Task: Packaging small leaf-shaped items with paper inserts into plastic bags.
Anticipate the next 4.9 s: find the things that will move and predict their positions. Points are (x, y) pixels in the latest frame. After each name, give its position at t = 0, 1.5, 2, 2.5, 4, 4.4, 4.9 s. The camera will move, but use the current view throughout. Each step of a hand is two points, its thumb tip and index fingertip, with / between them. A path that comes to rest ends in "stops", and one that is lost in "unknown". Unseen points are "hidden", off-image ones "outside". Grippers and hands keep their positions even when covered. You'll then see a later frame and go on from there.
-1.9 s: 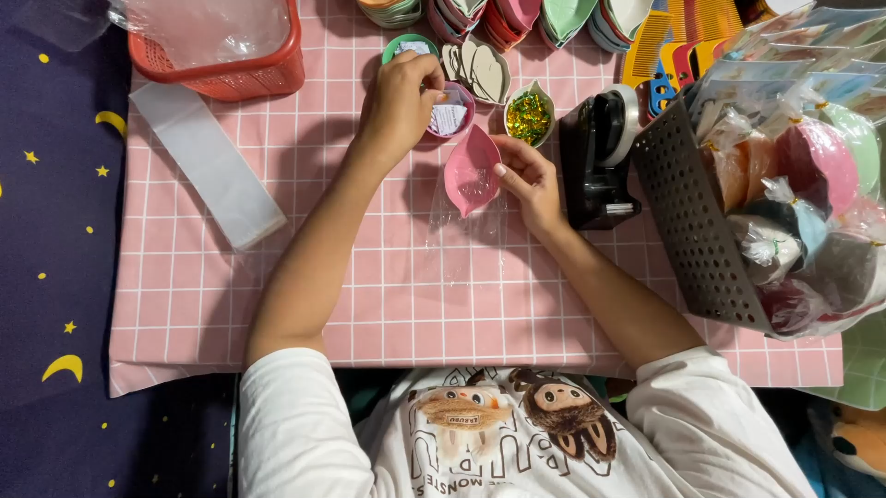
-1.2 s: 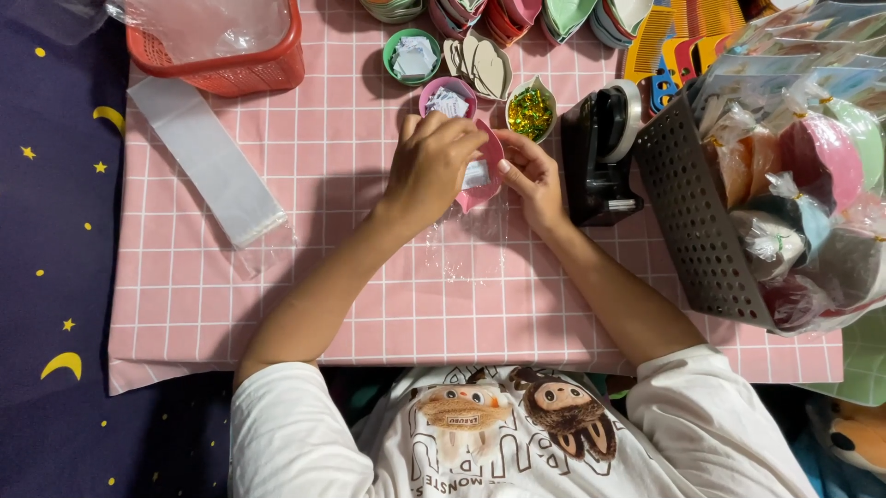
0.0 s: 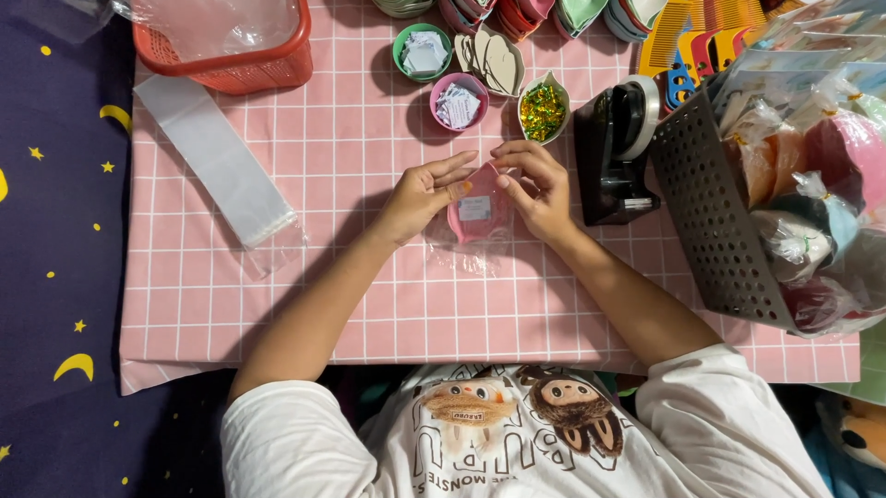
pink leaf-shaped dish: (475, 205) (473, 220) (478, 213) (475, 221) (480, 226) (488, 234) (492, 236)
small white paper insert: (475, 209) (466, 225) (471, 219) (470, 223) (489, 243) (493, 250) (496, 248)
left hand: (472, 183)/(474, 149) (466, 170)/(483, 165) (451, 161)/(470, 160) (485, 183)/(477, 163) (481, 186)/(485, 185) (475, 184)/(473, 183) (474, 186)/(473, 181)
right hand: (496, 176)/(491, 164) (519, 160)/(527, 169) (514, 155)/(503, 167) (503, 161)/(491, 175) (487, 182)/(483, 192) (487, 187)/(486, 196) (490, 189)/(492, 195)

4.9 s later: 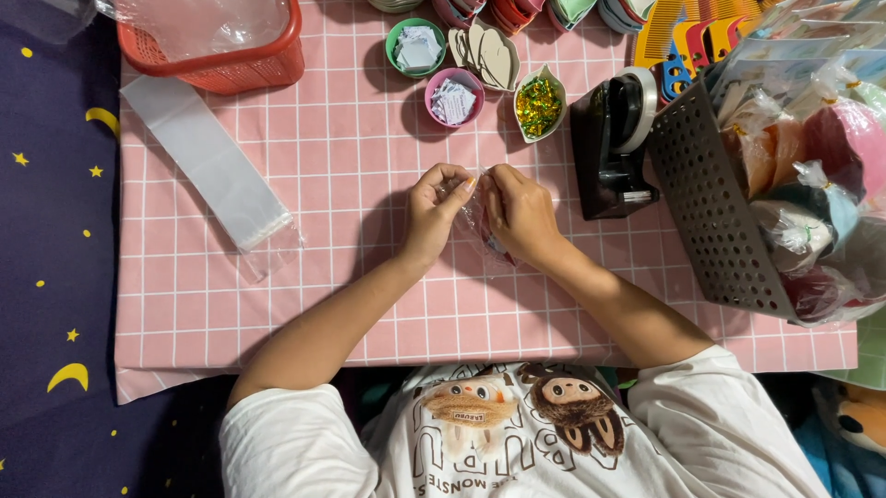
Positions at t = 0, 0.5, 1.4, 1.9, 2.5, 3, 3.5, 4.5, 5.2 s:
pink leaf-shaped dish: (491, 232) (492, 230) (482, 234) (483, 248) (475, 237) (477, 234) (476, 234) (474, 233) (459, 234)
clear plastic bag: (483, 228) (482, 226) (482, 230) (483, 245) (475, 233) (475, 231) (474, 229) (473, 229) (458, 230)
small white paper insert: (496, 245) hidden hidden (477, 252) (468, 249) (469, 247) (468, 247) (466, 246) (451, 248)
gold twist tie: hidden hidden hidden hidden hidden hidden hidden (547, 95) (472, 182)
left hand: (472, 182)/(471, 178) (475, 179)/(475, 170) (488, 186)/(491, 170) (487, 219)/(489, 208) (483, 204)/(488, 191) (475, 205)/(481, 197) (475, 204)/(482, 196) (473, 201)/(481, 196) (466, 195)/(465, 193)
right hand: (488, 185)/(490, 192) (486, 192)/(488, 197) (491, 186)/(475, 181) (482, 198)/(451, 186) (551, 117)/(541, 109) (567, 103)/(568, 115) (567, 101)/(553, 112) (556, 94)/(550, 96) (476, 180)/(480, 180)

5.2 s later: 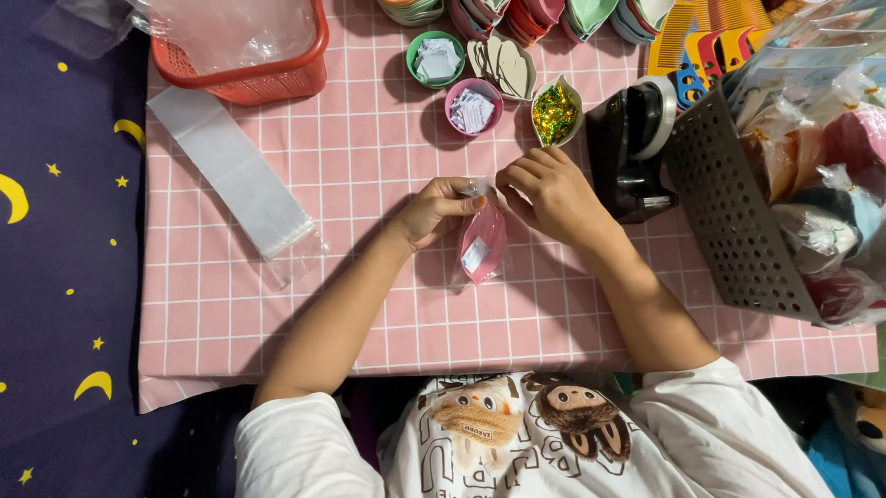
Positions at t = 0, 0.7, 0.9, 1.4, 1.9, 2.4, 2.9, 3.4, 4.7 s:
pink leaf-shaped dish: (482, 241) (478, 239) (472, 240) (487, 230) (488, 232) (493, 238) (486, 263) (483, 231) (498, 216)
clear plastic bag: (480, 237) (477, 235) (472, 235) (485, 227) (487, 230) (490, 235) (483, 262) (480, 231) (498, 215)
small white paper insert: (473, 255) (472, 252) (466, 255) (479, 241) (482, 242) (485, 244) (479, 266) (472, 237) hidden
gold twist tie: (496, 190) (493, 191) (496, 195) (501, 184) (494, 188) (495, 200) (487, 227) (495, 191) (513, 171)
left hand: (488, 202)/(487, 200) (490, 188)/(483, 194) (488, 191)/(476, 200) (495, 190)/(496, 187) (496, 190)/(491, 173) (495, 206)/(482, 198) (498, 239)/(486, 224) (494, 190)/(495, 180) (513, 206)/(515, 176)
right hand: (500, 187)/(504, 187) (506, 187)/(500, 189) (505, 190)/(501, 195) (503, 186)/(514, 171) (502, 185)/(502, 160) (498, 201)/(500, 158) (488, 235)/(480, 219) (496, 191)/(498, 186) (512, 168)/(519, 160)

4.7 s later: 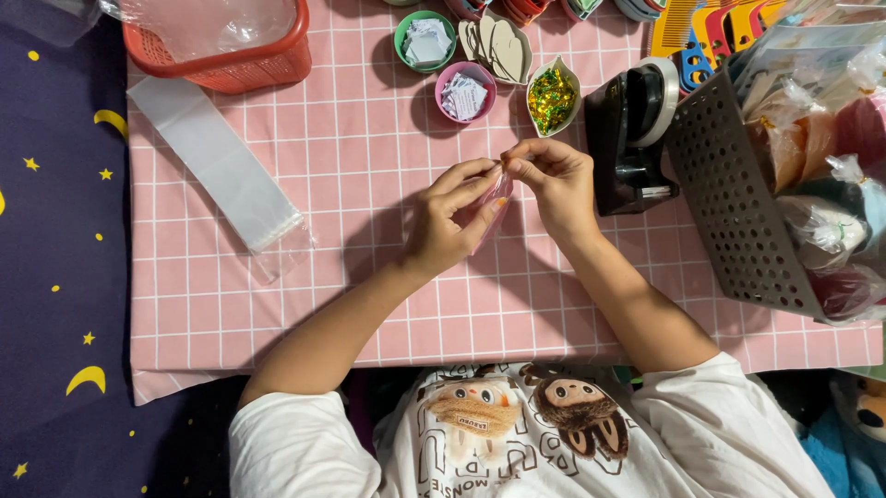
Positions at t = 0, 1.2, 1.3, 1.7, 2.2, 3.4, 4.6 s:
pink leaf-shaped dish: (487, 210) hidden hidden hidden hidden (483, 245) (474, 246)
clear plastic bag: (487, 209) hidden hidden hidden hidden (483, 245) (473, 246)
gold twist tie: (504, 162) (500, 164) (499, 164) (496, 163) (500, 166) (494, 195) (493, 192)
left hand: (502, 200)/(504, 169) (493, 196)/(507, 171) (492, 193)/(505, 169) (489, 191)/(500, 169) (495, 198)/(505, 172) (491, 191)/(496, 196) (493, 202)/(494, 200)
right hand: (503, 159)/(510, 150) (500, 163)/(507, 148) (500, 162)/(504, 147) (497, 163)/(502, 148) (500, 162)/(507, 148) (494, 179)/(495, 173) (492, 185)/(496, 179)

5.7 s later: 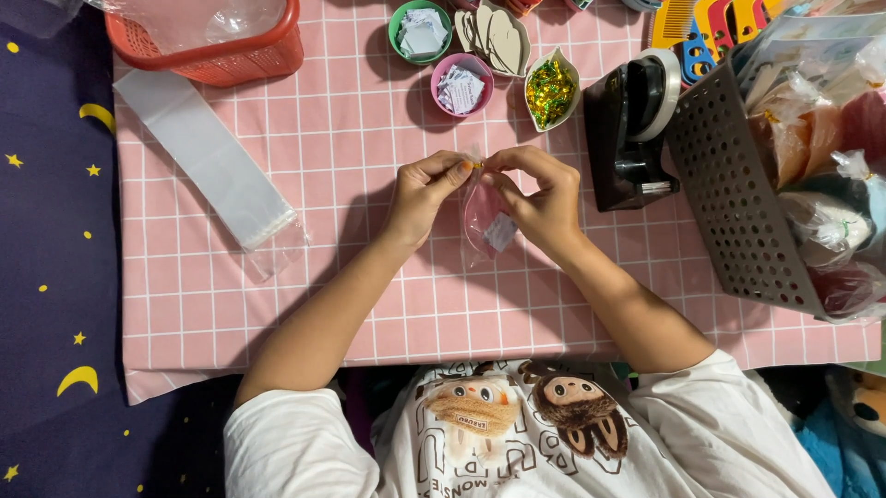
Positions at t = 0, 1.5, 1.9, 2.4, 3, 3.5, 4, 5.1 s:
clear plastic bag: (486, 213) (481, 209) (478, 219) (479, 231) (478, 220) stops
small white paper insert: (500, 232) (494, 226) (482, 237) (478, 249) (469, 240) (467, 237) (479, 231) (485, 230)
gold twist tie: (478, 165) (478, 165) (486, 171) (488, 184) (492, 180) (490, 174) (487, 174) (479, 176)
left hand: (475, 163)/(479, 166) (472, 162)/(479, 164) (485, 172)/(488, 174) (492, 188)/(498, 184) (487, 178)/(491, 183) (482, 171)/(488, 170) (486, 181)/(479, 169) (474, 170)/(473, 165)
right hand: (480, 173)/(485, 165) (477, 170)/(488, 169) (490, 161)/(488, 156) (489, 169)/(488, 175) (508, 160)/(501, 171) (504, 159)/(499, 165) (504, 154)/(499, 154) (483, 174)/(487, 161)

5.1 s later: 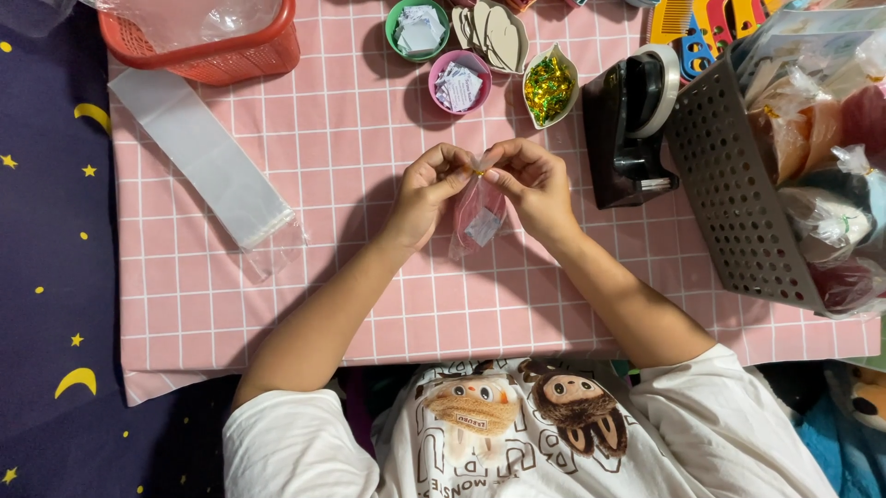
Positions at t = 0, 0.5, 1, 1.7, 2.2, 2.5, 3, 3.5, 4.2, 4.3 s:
small white paper insert: (483, 227) (483, 231) (478, 229) (473, 236) (479, 235) (482, 231) (481, 237) (469, 229) stops
left hand: (472, 167)/(471, 162) (476, 171)/(473, 165) (470, 161)/(467, 162) (466, 173)/(464, 183) (475, 179)/(456, 179) (466, 173)/(483, 183) (454, 166)/(490, 165) (481, 177)/(475, 160) (469, 166)/(470, 163) (472, 167)/(472, 163)
right hand: (481, 171)/(485, 157) (479, 173)/(485, 163) (473, 180)/(483, 162) (480, 177)/(493, 165) (478, 179)/(490, 152) (477, 174)/(488, 143) (474, 174)/(489, 142) (481, 167)/(493, 141) (489, 160)/(490, 163) (489, 158)/(489, 163)

